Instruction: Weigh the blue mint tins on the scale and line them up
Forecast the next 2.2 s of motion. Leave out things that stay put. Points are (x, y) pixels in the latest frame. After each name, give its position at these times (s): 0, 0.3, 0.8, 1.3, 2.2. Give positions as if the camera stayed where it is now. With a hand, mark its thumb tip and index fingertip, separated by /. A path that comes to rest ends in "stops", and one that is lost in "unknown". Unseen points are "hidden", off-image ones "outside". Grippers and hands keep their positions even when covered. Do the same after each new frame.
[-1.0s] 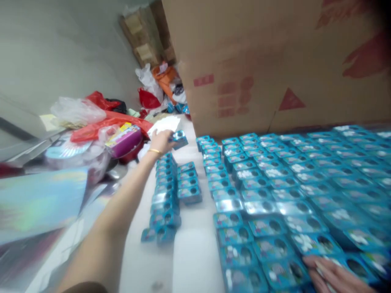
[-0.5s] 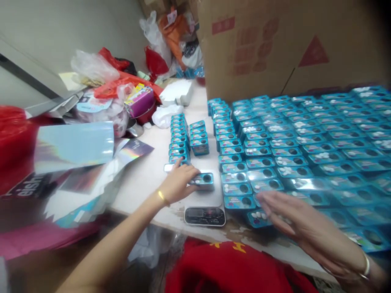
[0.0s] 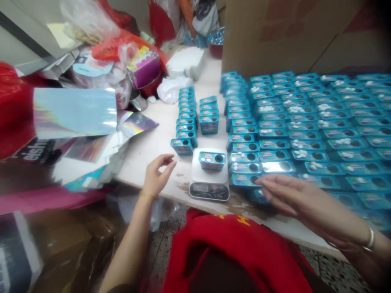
left hand: (176, 163)/(175, 158) (175, 178)/(175, 174) (177, 178)/(178, 176) stops

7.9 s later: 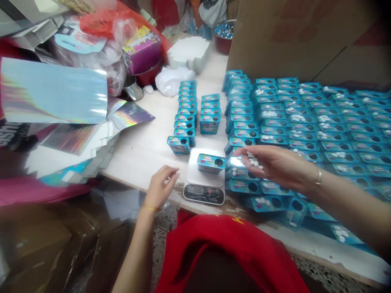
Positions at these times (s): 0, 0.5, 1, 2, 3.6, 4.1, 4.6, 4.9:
blue mint tin: (211, 163) (210, 163) (209, 90) stops
blue mint tin: hidden hidden hidden hidden hidden hidden (226, 42) (210, 154)
left hand: (178, 175)/(180, 172) (213, 170)/(215, 152) (187, 150)/(188, 140) (212, 169)/(214, 149) (269, 82)/(264, 84) (229, 72)/(230, 68) (219, 53)/(219, 41) (205, 156)/(209, 147)
right hand: (244, 148)/(237, 156) (262, 164)/(256, 171) (277, 156)/(262, 158) (234, 146)/(227, 151) unknown

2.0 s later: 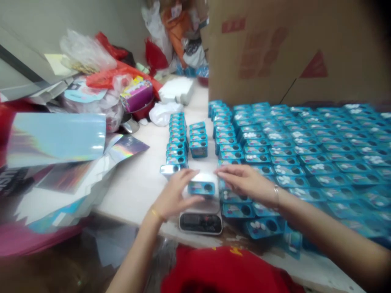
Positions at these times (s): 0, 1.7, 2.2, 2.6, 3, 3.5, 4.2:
blue mint tin: hidden hidden hidden (203, 87) (201, 181) (202, 191) (202, 191)
left hand: (203, 198)/(203, 177) (240, 116)/(237, 118) (211, 105)/(212, 102) (200, 95)/(198, 87) (195, 184)/(199, 175) (170, 202)/(170, 194) (168, 212)/(168, 207)

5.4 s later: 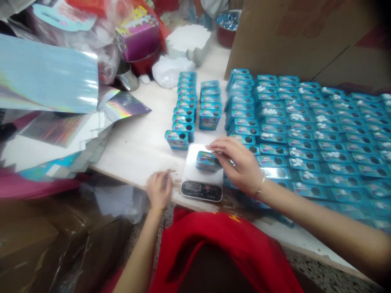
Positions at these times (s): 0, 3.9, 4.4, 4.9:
left hand: (169, 177)/(169, 172) (171, 170)/(165, 166) (167, 187)/(169, 183) (168, 184)/(170, 180)

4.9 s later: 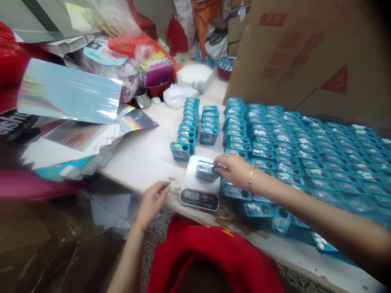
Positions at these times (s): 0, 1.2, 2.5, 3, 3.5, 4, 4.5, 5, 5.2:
blue mint tin: (206, 170) (209, 171) (212, 104) stops
blue mint tin: (237, 192) (237, 192) (237, 192) (240, 189) (233, 167) (208, 170) stops
left hand: (170, 188)/(171, 186) (213, 181)/(222, 165) (222, 98)/(219, 95) (243, 196)/(245, 195) (236, 176)/(234, 176) (208, 173)/(211, 161) (173, 187)/(174, 186) (175, 183)/(178, 182) (175, 183)/(178, 182)
right hand: (216, 169)/(213, 170) (257, 175)/(249, 175) unknown

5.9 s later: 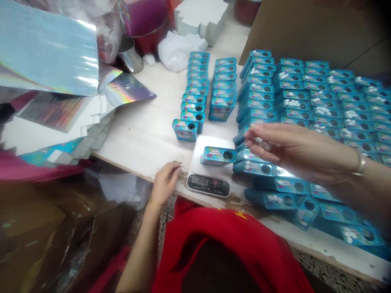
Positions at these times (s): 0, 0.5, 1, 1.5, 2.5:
left hand: (179, 170)/(182, 169) (223, 186)/(223, 177) (232, 171)/(232, 164) (196, 163)/(197, 158) (180, 165)/(181, 163)
right hand: (250, 135)/(248, 142) (267, 207)/(259, 210) (269, 168)/(256, 168) (232, 157)/(222, 153) (237, 156)/(236, 161)

